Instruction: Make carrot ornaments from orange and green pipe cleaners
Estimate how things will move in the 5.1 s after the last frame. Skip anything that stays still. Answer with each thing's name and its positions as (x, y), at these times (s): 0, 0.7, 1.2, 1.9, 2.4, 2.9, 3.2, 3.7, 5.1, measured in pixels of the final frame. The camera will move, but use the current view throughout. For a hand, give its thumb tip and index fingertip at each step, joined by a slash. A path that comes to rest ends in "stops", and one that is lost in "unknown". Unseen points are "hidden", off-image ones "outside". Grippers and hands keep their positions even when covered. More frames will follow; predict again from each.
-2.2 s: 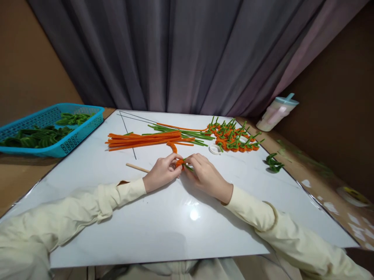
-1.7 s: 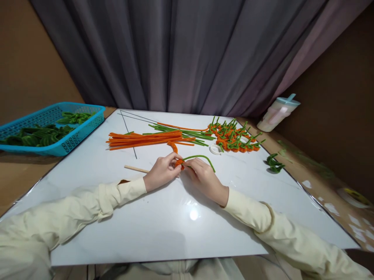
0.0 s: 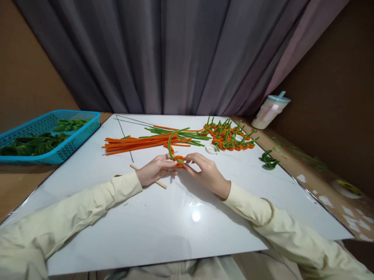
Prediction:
orange pipe cleaner coil with green stem: (179, 161) (180, 164) (181, 164) (181, 165) (180, 163) (181, 163) (183, 165) (181, 167) (181, 169)
left hand: (180, 163)/(182, 160) (182, 166)/(184, 164) (181, 166)/(183, 167) (180, 166)/(183, 166) (181, 166)/(182, 162) (181, 166)/(183, 162) (181, 161)/(183, 163) (181, 162)/(183, 166) (181, 165)/(183, 169)
right hand: (188, 164)/(184, 163) (186, 167)/(183, 167) (188, 166)/(185, 167) (189, 168)/(186, 167) (184, 166)/(183, 164) (186, 164)/(185, 167) (187, 164)/(184, 163) (191, 165)/(184, 164) (195, 167)/(185, 170)

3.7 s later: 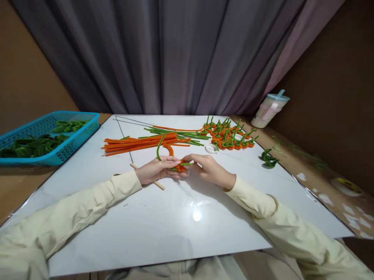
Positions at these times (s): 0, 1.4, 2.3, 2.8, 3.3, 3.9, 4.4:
right hand: (190, 164)/(183, 164) (194, 167)/(185, 170) (190, 165)/(184, 164) (188, 167)/(185, 171) (187, 159)/(186, 160) (183, 166)/(185, 172) (182, 165)/(185, 173)

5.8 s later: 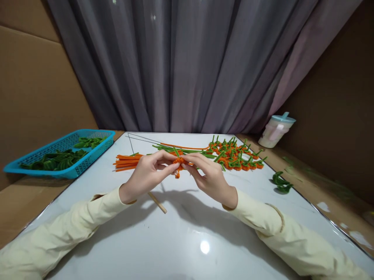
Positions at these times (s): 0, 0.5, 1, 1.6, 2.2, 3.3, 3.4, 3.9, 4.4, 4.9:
orange pipe cleaner coil with green stem: (179, 161) (181, 164) (182, 166) (182, 167) (183, 168) (178, 165) (178, 165) (179, 164) (178, 165) (180, 178)
left hand: (180, 165)/(180, 162) (176, 170)/(179, 168) (177, 174)/(183, 174) (178, 173)/(182, 172) (178, 173)/(184, 172) (176, 170)/(174, 170) (176, 171)/(176, 169) (177, 173)/(177, 167) (176, 173)/(177, 167) (177, 184)/(178, 182)
right hand: (188, 165)/(180, 161) (186, 165)/(182, 164) (186, 168)/(183, 168) (187, 168)/(183, 169) (184, 168)/(185, 171) (187, 169)/(181, 176) (187, 168)/(182, 176) (184, 169)/(182, 174) (184, 170)/(179, 169) (184, 183)/(179, 183)

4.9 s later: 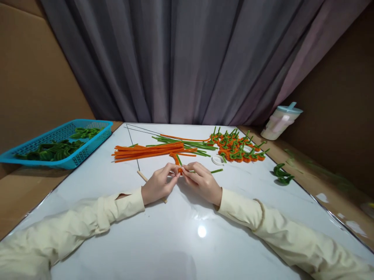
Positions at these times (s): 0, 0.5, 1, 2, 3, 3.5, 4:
orange pipe cleaner coil with green stem: (181, 170) (180, 170) (181, 171) (182, 171) (180, 169) (182, 172) (183, 178)
left hand: (177, 175)/(179, 173) (177, 175)/(177, 174) (176, 176)/(178, 175) (182, 167)/(184, 174) (181, 167)/(183, 168) (184, 174)/(182, 163) (186, 182)/(188, 176)
right hand: (185, 175)/(180, 174) (184, 173)/(183, 166) (184, 174)/(183, 171) (186, 175)/(180, 171) (189, 172)/(187, 165) (195, 169)/(185, 160) (188, 173)/(183, 175)

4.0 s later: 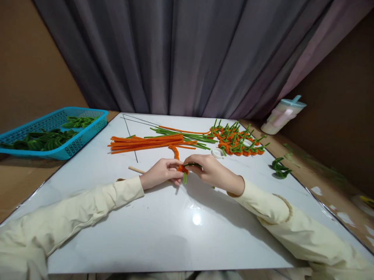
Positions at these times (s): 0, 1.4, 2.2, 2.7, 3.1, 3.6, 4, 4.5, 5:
left hand: (187, 175)/(188, 169) (186, 168)/(188, 170) (188, 169)/(191, 169) (186, 175)/(190, 163) (182, 169)/(186, 163) (180, 168)/(185, 169) (182, 171)/(187, 166) stops
right hand: (189, 166)/(184, 167) (187, 177)/(180, 173) (194, 173)/(186, 172) (189, 169)/(187, 162) (186, 167)/(186, 166) (189, 171)/(184, 170) (192, 173)/(187, 171) (191, 166)/(186, 169) (188, 168)/(186, 170)

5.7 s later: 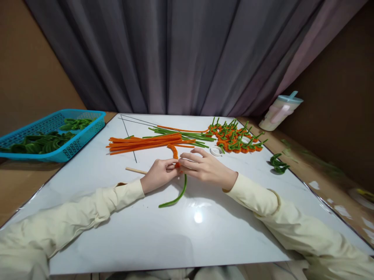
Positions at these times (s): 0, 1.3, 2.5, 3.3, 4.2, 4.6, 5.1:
orange pipe cleaner coil with green stem: (179, 167) (183, 167) (182, 169) (183, 173) (184, 172) (183, 171) (179, 153)
left hand: (181, 169)/(185, 164) (185, 171)/(187, 161) (183, 170)/(183, 176) (185, 171)/(190, 172) (186, 176)/(189, 174) (185, 172)/(189, 168) (182, 156)/(185, 154)
right hand: (185, 169)/(182, 169) (188, 166)/(187, 169) (188, 170)/(185, 175) (188, 166)/(184, 174) (186, 165)/(187, 172) (182, 169)/(184, 171) (181, 151)/(181, 155)

